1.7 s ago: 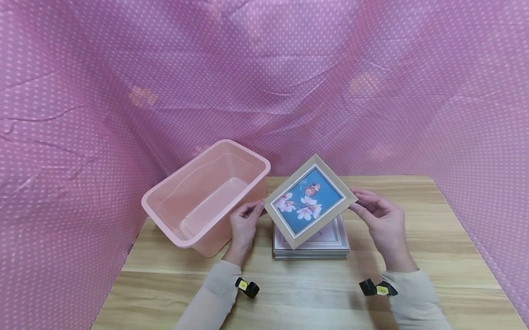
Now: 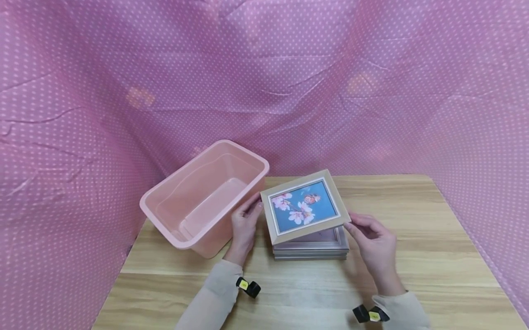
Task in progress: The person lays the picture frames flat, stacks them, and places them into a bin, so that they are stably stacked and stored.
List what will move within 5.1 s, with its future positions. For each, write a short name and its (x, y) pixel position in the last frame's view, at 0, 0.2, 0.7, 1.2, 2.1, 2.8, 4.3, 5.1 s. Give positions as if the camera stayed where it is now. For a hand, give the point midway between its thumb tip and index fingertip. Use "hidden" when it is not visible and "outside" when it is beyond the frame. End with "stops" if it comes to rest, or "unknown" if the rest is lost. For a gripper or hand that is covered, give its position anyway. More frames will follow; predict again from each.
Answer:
wooden picture frame with blue floral picture: (303, 205) (304, 207) (305, 210) (307, 214) stops
left hand: (256, 199) (257, 200) (259, 199) (263, 201) (267, 205) (265, 205) (267, 211) (266, 211)
right hand: (342, 221) (343, 223) (342, 231) (342, 237) (341, 239) (345, 232) (337, 211) (337, 209)

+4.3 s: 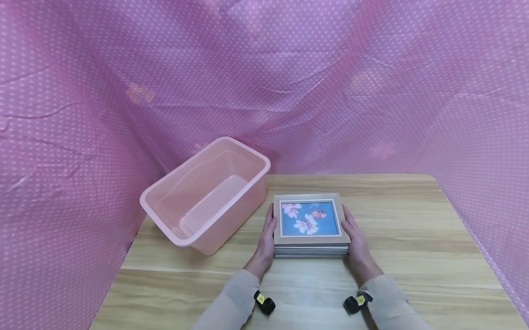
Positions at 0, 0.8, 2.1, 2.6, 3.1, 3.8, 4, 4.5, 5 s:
wooden picture frame with blue floral picture: (309, 218) (310, 217) (309, 213) (311, 211) (309, 207) (310, 199) (310, 197) (310, 189) (306, 179)
stack of silver-white picture frames: (310, 240) (311, 240) (309, 237) (311, 236) (310, 233) (311, 228) (311, 227) (312, 220) (309, 212)
left hand: (267, 210) (266, 210) (268, 204) (273, 206) (273, 206) (270, 199) (270, 197) (269, 191) (264, 181)
right hand: (339, 210) (339, 208) (340, 204) (339, 207) (338, 205) (339, 197) (340, 193) (341, 184) (337, 172)

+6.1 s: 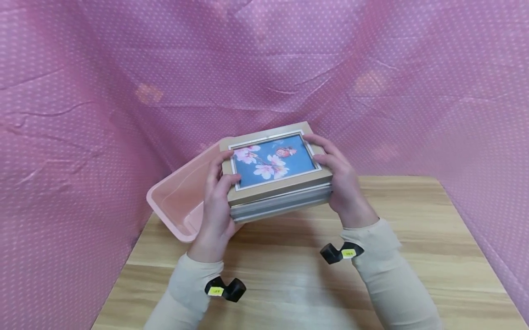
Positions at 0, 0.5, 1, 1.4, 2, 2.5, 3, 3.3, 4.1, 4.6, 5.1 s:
wooden picture frame with blue floral picture: (274, 161) (253, 159) (233, 162) (221, 161) (208, 163) (200, 164) (195, 164) (194, 163) (195, 166) (199, 167) (201, 168)
stack of silver-white picture frames: (279, 192) (261, 189) (240, 191) (231, 191) (219, 190) (211, 191) (208, 189) (207, 188) (209, 188) (212, 189) (214, 189)
left hand: (231, 164) (211, 163) (191, 166) (181, 168) (169, 171) (161, 174) (152, 175) (154, 175) (158, 179) (164, 180) (170, 180)
right hand: (304, 146) (282, 142) (260, 141) (248, 141) (231, 143) (222, 144) (216, 142) (215, 141) (214, 144) (216, 147) (216, 150)

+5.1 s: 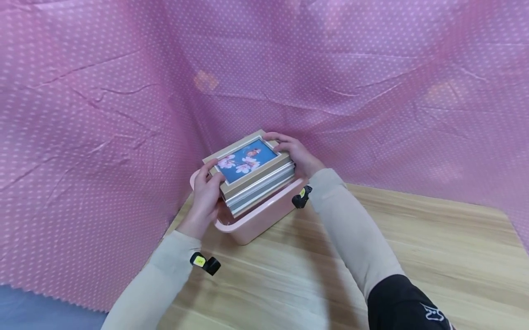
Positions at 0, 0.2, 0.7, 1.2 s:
left hand: (216, 169) (217, 168) (223, 171) (226, 174)
right hand: (263, 145) (262, 150) (259, 153) (259, 159)

